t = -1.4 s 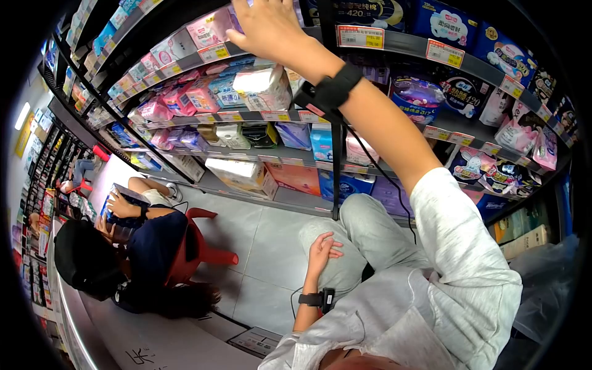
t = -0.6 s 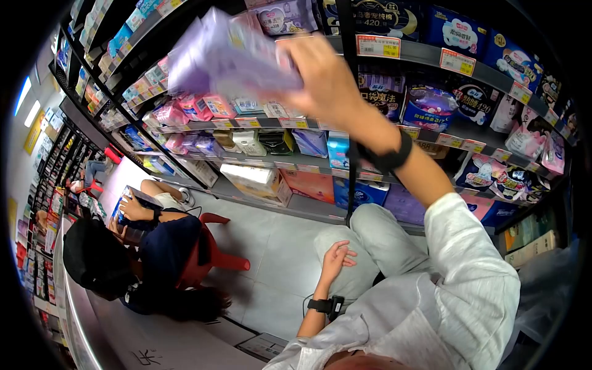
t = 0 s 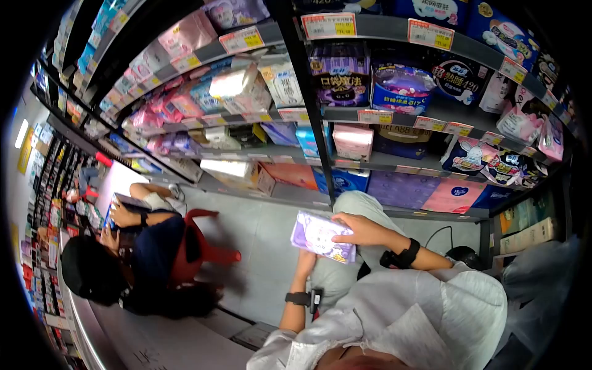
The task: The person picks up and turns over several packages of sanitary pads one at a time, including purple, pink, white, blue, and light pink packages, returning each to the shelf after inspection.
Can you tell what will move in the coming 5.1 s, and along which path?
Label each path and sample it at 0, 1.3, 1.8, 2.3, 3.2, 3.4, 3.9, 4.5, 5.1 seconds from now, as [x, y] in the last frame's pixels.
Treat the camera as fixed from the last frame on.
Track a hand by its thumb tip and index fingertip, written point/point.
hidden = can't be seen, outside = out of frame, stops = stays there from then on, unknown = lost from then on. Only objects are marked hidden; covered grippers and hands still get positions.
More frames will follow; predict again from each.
purple sanitary pad package: [323, 236] [336, 218] [336, 219] [325, 237] [252, 316] [254, 327] [276, 343] [258, 257] [250, 248]
left hand: [315, 238]/[317, 231] [329, 231]/[321, 223] [329, 232]/[320, 224] [304, 249]/[305, 240] [243, 346]/[243, 330] [247, 356]/[248, 337] outside/[266, 347] [253, 281]/[252, 272] [244, 275]/[246, 266]
right hand: [335, 237]/[334, 217] [359, 205]/[349, 210] [358, 207]/[349, 210] [364, 232]/[352, 220] [315, 193]/[307, 178] [317, 195]/[309, 180] [318, 191]/[313, 179] [319, 192]/[311, 180] [313, 197]/[309, 183]

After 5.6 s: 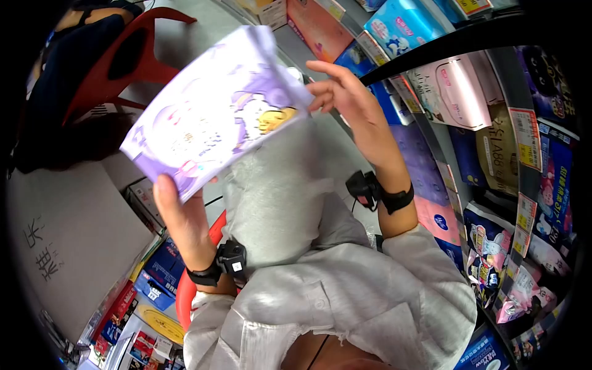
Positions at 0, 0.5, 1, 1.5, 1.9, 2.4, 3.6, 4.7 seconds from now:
purple sanitary pad package: [215, 116] [278, 129] [267, 151] [279, 118] [213, 157] hidden hidden hidden
left hand: [153, 176]/[171, 144] [240, 184]/[223, 138] [226, 194]/[196, 145] [154, 240]/[147, 145] [160, 293]/[139, 195] [145, 218]/[166, 184] [85, 239]/[97, 198] [211, 228]/[195, 165]
right hand: [330, 95]/[313, 66] [335, 133]/[334, 97] [303, 176]/[322, 118] [319, 181]/[375, 57] [259, 305]/[84, 194] unknown

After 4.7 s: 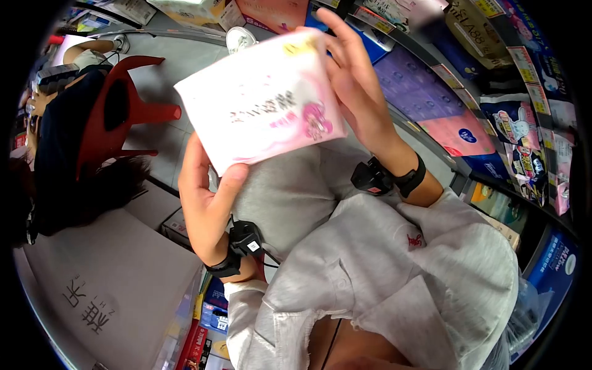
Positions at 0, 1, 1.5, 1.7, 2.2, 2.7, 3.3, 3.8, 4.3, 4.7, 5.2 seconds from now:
left hand: [246, 161]/[214, 116] [253, 148]/[235, 115] [240, 145]/[232, 115] [239, 144]/[229, 114] [243, 144]/[228, 113] [241, 144]/[227, 112] [242, 145]/[226, 111] [242, 145]/[224, 111] [236, 147]/[219, 116] [232, 147]/[217, 118] [232, 149]/[220, 125]
right hand: [342, 69]/[319, 18] [314, 105]/[308, 31] [314, 120]/[311, 38] [318, 112]/[309, 38] [314, 122]/[311, 51] [312, 123]/[311, 53] [313, 120]/[317, 66] [313, 120]/[317, 66] [311, 129]/[310, 51] [309, 127]/[305, 51] [308, 129]/[302, 55]

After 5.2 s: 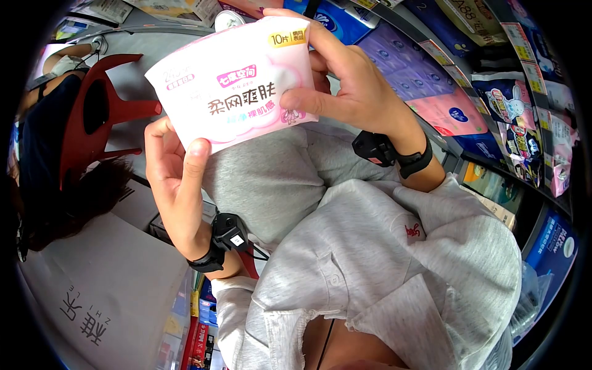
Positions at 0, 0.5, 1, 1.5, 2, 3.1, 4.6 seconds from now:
left hand: [198, 137]/[185, 112] [194, 132]/[182, 106] [199, 131]/[179, 107] [199, 131]/[174, 100] [197, 133]/[183, 104] [196, 131]/[178, 105] unknown

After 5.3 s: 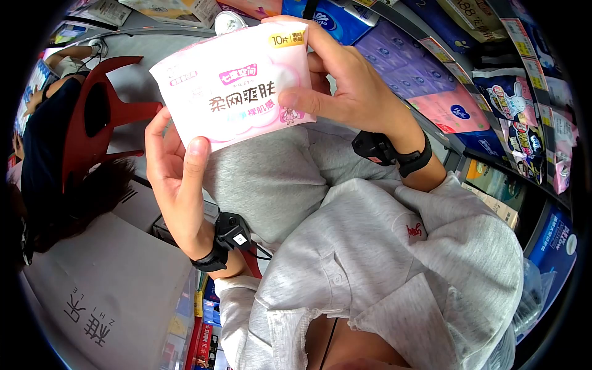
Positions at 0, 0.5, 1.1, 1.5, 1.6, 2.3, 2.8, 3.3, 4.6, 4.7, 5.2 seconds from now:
left hand: [201, 132]/[175, 104] [200, 133]/[176, 105] [199, 133]/[176, 106] [196, 131]/[174, 104] [196, 132]/[175, 104] [212, 148]/[201, 144] [186, 195]/[175, 154] [149, 225]/[141, 180] [137, 162]/[136, 136] [141, 163]/[140, 138] [133, 191]/[129, 166]
right hand: [278, 100]/[272, 23] [278, 99]/[273, 24] [277, 102]/[273, 28] [276, 103]/[269, 27] [276, 103]/[268, 27] [268, 117]/[199, 36] unknown

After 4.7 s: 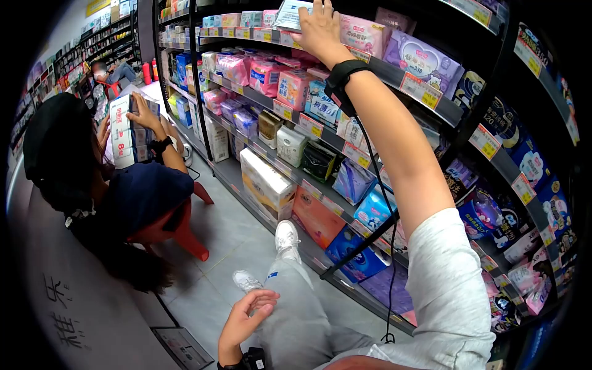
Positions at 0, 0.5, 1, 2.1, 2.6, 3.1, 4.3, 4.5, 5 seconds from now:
white ABC sanitary pad package: [293, 15] [296, 22] [307, 199] [337, 309] [327, 309] [314, 303] stops
left hand: [270, 305]/[272, 292] [256, 314]/[256, 301] [275, 341]/[245, 299] [328, 333]/[304, 296] [320, 328]/[292, 295] [308, 322]/[279, 293] [303, 315]/[281, 293] [296, 312]/[280, 292] [287, 312]/[278, 295]
right hand: [299, 29]/[307, 10] [310, 30]/[310, 3] [347, 235]/[353, 168] [361, 299]/[348, 284] [351, 301]/[340, 285] [339, 306]/[336, 274] [338, 303]/[336, 280] [339, 305]/[338, 279] [343, 308]/[339, 278]

